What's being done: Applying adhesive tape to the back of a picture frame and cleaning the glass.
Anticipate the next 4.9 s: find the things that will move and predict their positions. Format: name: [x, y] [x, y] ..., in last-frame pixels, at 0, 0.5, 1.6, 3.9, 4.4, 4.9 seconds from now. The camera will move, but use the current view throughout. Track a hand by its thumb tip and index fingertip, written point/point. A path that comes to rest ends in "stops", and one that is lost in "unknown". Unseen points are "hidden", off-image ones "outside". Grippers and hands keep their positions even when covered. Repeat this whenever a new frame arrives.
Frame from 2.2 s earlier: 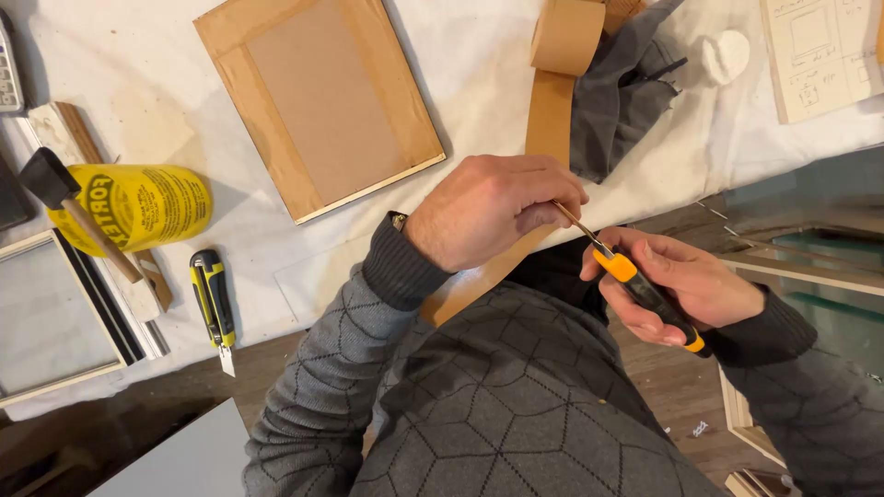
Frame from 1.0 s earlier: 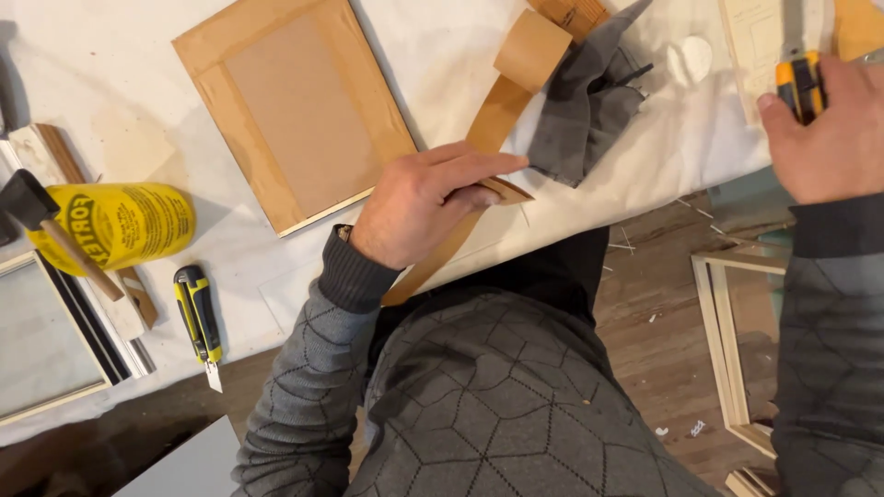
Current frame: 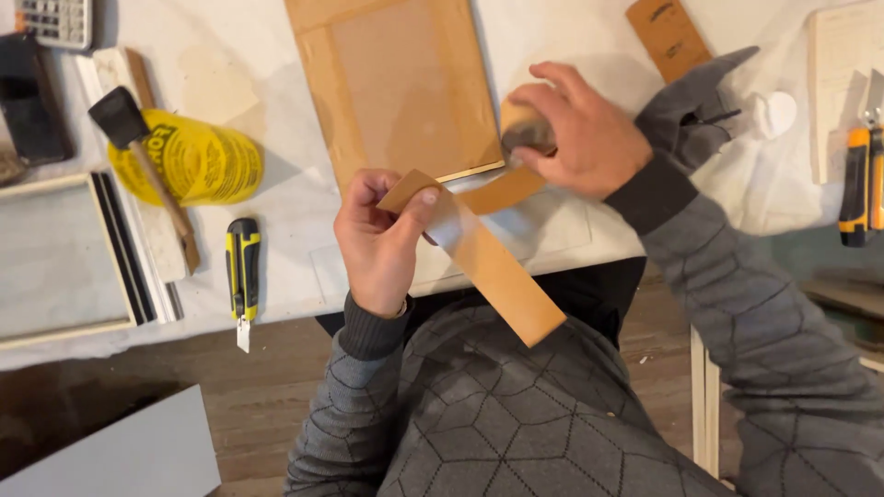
cut strip of brown paper tape: [481, 260] [414, 255] [449, 253] [400, 266] stops
roll of brown paper tape: [525, 131] hidden hidden [527, 15] stops
black foam brush with wooden handle: [144, 162] [144, 162] [144, 162] hidden hidden [455, 253]
left hand: [427, 193]/[406, 193] [361, 239]/[334, 225] [389, 265]/[380, 260] [319, 270]/[301, 264] [323, 274]/[305, 267] [376, 300]/[370, 280]

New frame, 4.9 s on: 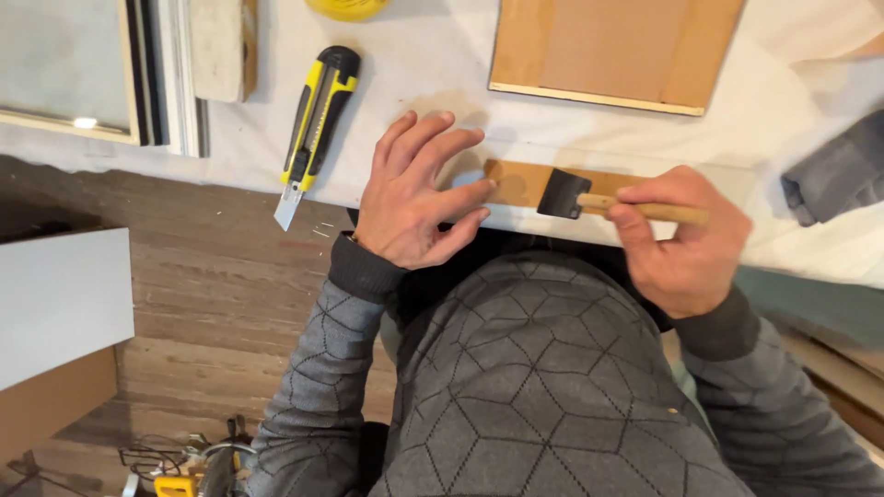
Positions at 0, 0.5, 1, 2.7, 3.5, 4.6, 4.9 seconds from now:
black foam brush with wooden handle: [615, 204] [744, 230] [651, 201] hidden outside [450, 148] [558, 167]
left hand: [480, 214]/[486, 189] [486, 212]/[484, 196] [433, 162]/[420, 142] [398, 155]/[364, 187] [387, 149]/[354, 181] [351, 151]/[322, 183] [353, 151]/[327, 183]
right hand: [609, 204]/[627, 197] [739, 233]/[744, 235] [665, 214]/[669, 203] unknown

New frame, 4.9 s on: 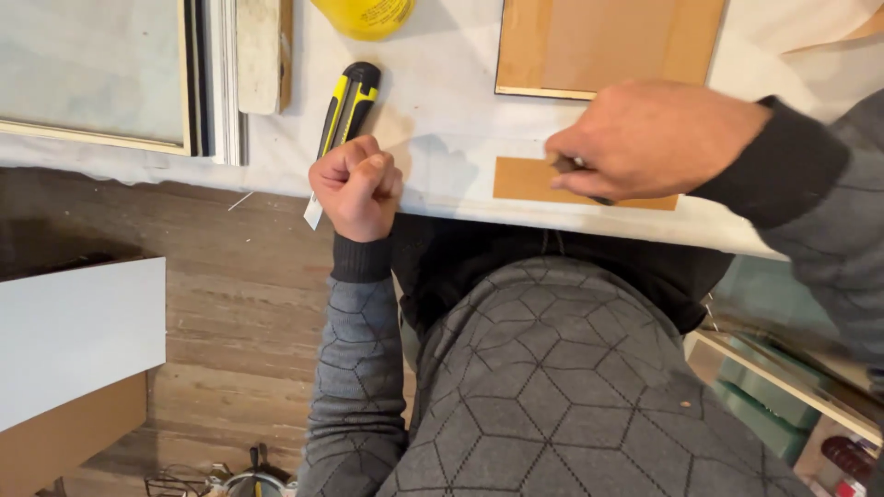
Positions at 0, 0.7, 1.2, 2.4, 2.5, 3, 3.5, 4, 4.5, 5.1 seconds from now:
black foam brush with wooden handle: [566, 164] [476, 181] [661, 221] [452, 148] [477, 150] [732, 202] [558, 192] [653, 62] [491, 23] outside
left hand: [378, 158]/[354, 188] [371, 155]/[346, 186] [374, 156]/[347, 185] [364, 150]/[343, 182] [365, 150]/[344, 182] [369, 145]/[347, 180] [362, 151]/[340, 184] [372, 154]/[346, 185] [369, 159]/[348, 192] [376, 148]/[350, 182]
right hand: [554, 190]/[577, 165] [483, 203]/[495, 184] [685, 227]/[680, 221] [450, 184]/[464, 164] [468, 176]/[472, 159] [717, 206]/[725, 198] [558, 194]/[553, 188] [687, 114]/[681, 84] [294, 36]/outside [766, 234]/[738, 210]

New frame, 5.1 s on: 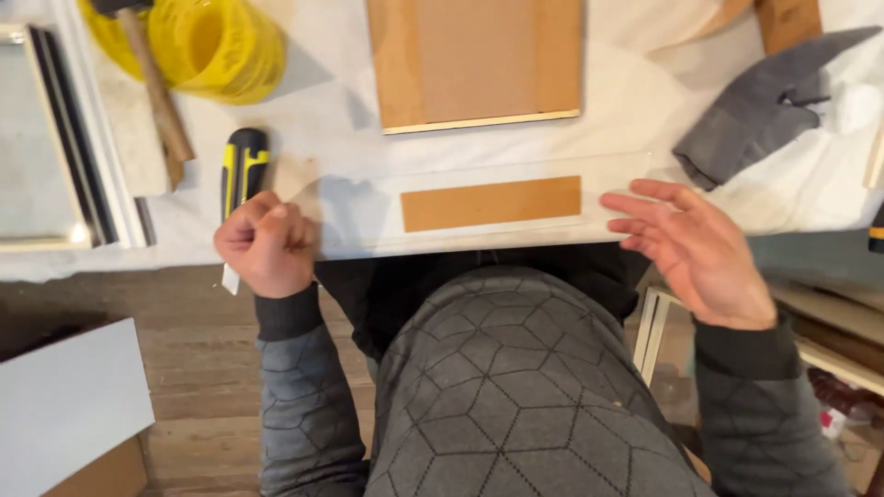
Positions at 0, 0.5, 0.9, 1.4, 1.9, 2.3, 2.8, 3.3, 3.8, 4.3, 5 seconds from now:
cut strip of brown paper tape: [492, 203] [492, 203] [492, 203] [492, 203] [492, 203] [496, 206] [491, 202] [483, 143] [479, 114] [483, 110] [484, 108]
left hand: [280, 209]/[262, 247] [279, 205]/[264, 243] [280, 209]/[265, 245] [285, 210]/[268, 247] [287, 212]/[269, 248] [287, 213]/[269, 249] [312, 220]/[306, 241] [417, 229]/[400, 202] [377, 108]/[361, 116] [380, 115]/[348, 101] [383, 119]/[349, 102]
right hand: [662, 208]/[638, 186] [640, 208]/[615, 191] [636, 214]/[615, 199] [624, 215]/[605, 205] [634, 223]/[615, 210] [606, 223]/[599, 202] [584, 197]/[576, 186] [559, 126]/[563, 104] [565, 100]/[572, 107] [572, 93]/[580, 100] [572, 89]/[581, 94]

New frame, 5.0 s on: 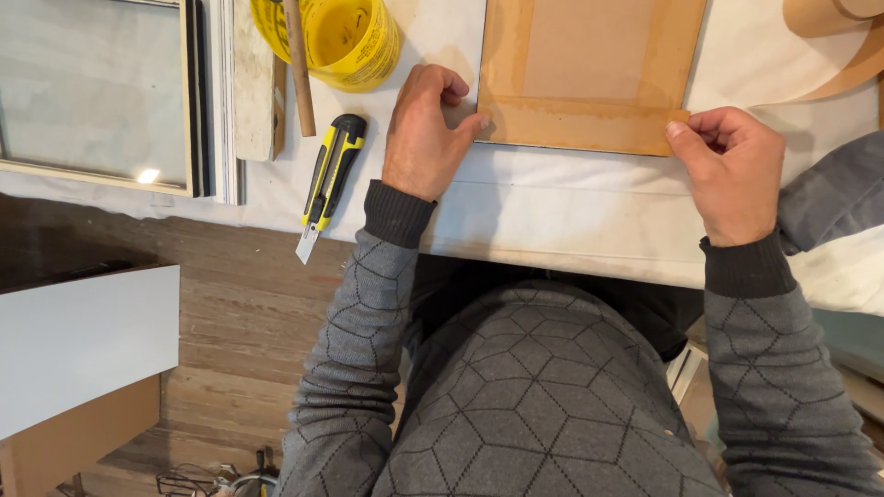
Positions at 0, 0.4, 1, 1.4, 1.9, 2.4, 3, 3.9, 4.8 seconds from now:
left hand: [482, 118]/[456, 95] [482, 116]/[455, 93] [483, 118]/[455, 96] [477, 141]/[477, 117] [478, 140]/[477, 114] [601, 240]/[579, 139] [565, 248]/[538, 149] [631, 265]/[635, 171] [538, 223]/[503, 216]
right hand: [674, 127]/[681, 133] [673, 128]/[680, 134] [672, 128]/[679, 134] [673, 129]/[681, 135] [669, 138]/[681, 141] [669, 135]/[680, 138] [661, 141]/[675, 144] [680, 146]/[697, 140] [656, 114]/[708, 113]

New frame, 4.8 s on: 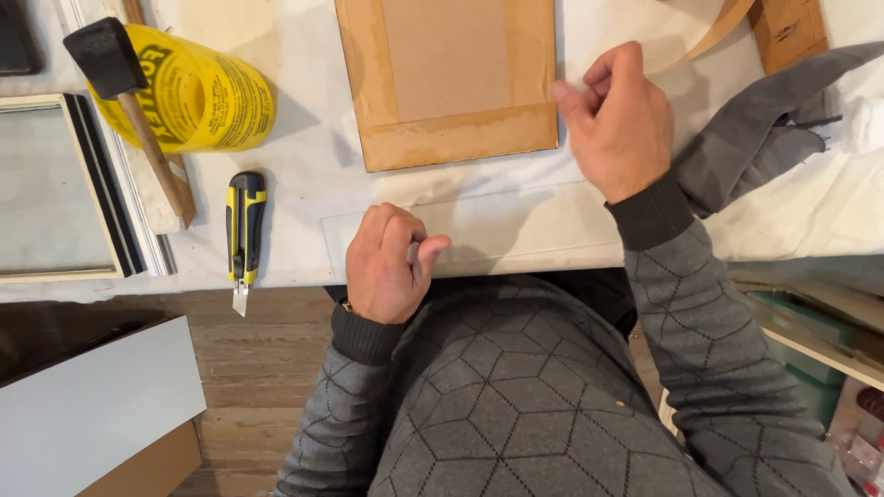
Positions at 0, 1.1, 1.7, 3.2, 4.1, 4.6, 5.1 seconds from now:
grey cloth: [760, 127] [759, 115] [565, 207] [531, 85] [531, 131] [545, 177] [561, 225]
left hand: [452, 236]/[418, 237] [395, 217]/[382, 244] [570, 217]/[582, 212] [458, 108]/[465, 53] [477, 171]/[494, 92] [486, 203]/[486, 168] [538, 285]/[512, 259]
right hand: [546, 93]/[594, 80] [739, 115]/[790, 127] [598, 238]/[624, 219] [585, 83]/[605, 24] [554, 168]/[552, 82] [572, 137]/[582, 114] [550, 154]/[533, 132]

